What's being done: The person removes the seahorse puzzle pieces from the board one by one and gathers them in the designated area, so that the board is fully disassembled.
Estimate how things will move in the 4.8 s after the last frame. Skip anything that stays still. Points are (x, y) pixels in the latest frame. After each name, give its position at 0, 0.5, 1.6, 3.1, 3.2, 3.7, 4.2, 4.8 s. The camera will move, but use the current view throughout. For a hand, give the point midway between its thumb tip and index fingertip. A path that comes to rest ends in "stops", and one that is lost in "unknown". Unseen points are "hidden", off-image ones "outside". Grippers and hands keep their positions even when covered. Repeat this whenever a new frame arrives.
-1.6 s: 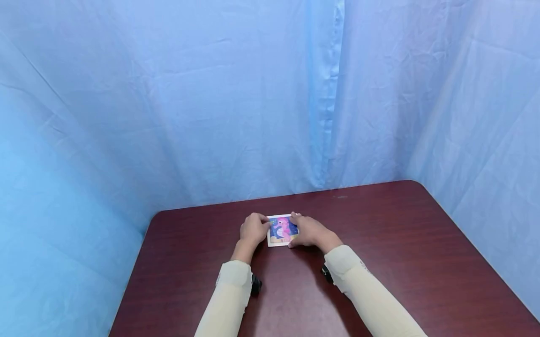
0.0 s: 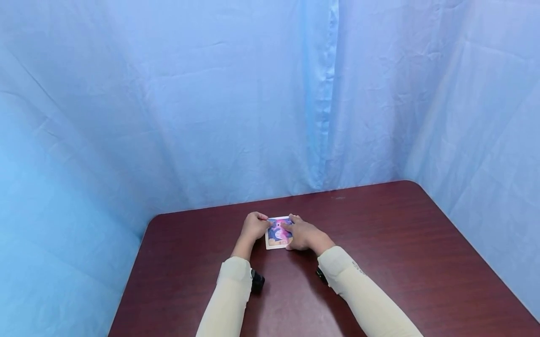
blue-green corner puzzle piece: (272, 224) (263, 223) (223, 229) stops
left hand: (273, 221) (264, 219) (224, 228) (268, 224) (272, 223) (280, 225) (279, 223) (278, 221)

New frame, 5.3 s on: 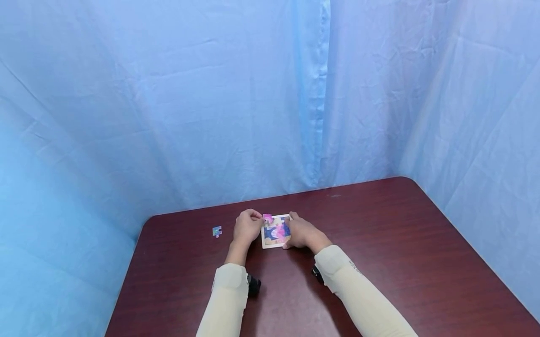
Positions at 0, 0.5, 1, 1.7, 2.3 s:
pink seahorse head puzzle piece: (267, 218) (256, 220) (244, 224) (232, 226) (231, 227)
left hand: (267, 218) (255, 220) (244, 223) (231, 227) (230, 228)

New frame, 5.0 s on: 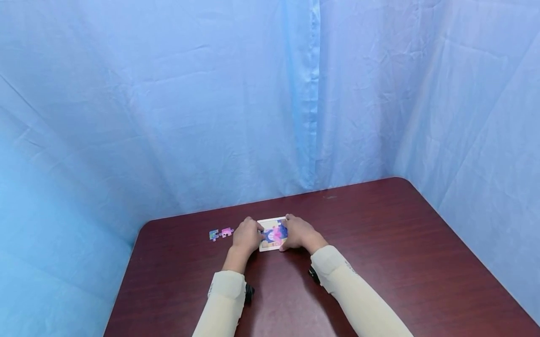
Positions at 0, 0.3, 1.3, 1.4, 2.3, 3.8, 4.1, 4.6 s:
blue and lilac edge puzzle piece: (267, 236) (266, 235) (266, 235) (266, 235) (266, 238) (240, 239) (231, 243) (216, 249)
left hand: (268, 232) (268, 231) (268, 233) (268, 233) (268, 237) (244, 236) (233, 239) (219, 245)

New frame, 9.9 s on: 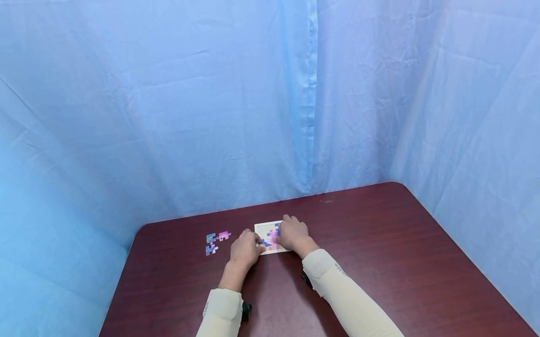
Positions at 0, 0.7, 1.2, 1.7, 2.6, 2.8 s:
blue and sandy corner puzzle piece: (264, 245) (263, 242) (257, 242) (245, 246) (221, 260) (216, 263)
left hand: (267, 244) (267, 242) (263, 242) (250, 245) (226, 257) (220, 259)

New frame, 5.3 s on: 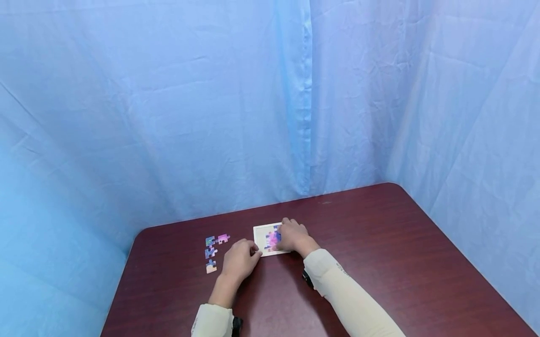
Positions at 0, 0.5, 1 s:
left hand: (264, 251) (270, 241) (272, 238)

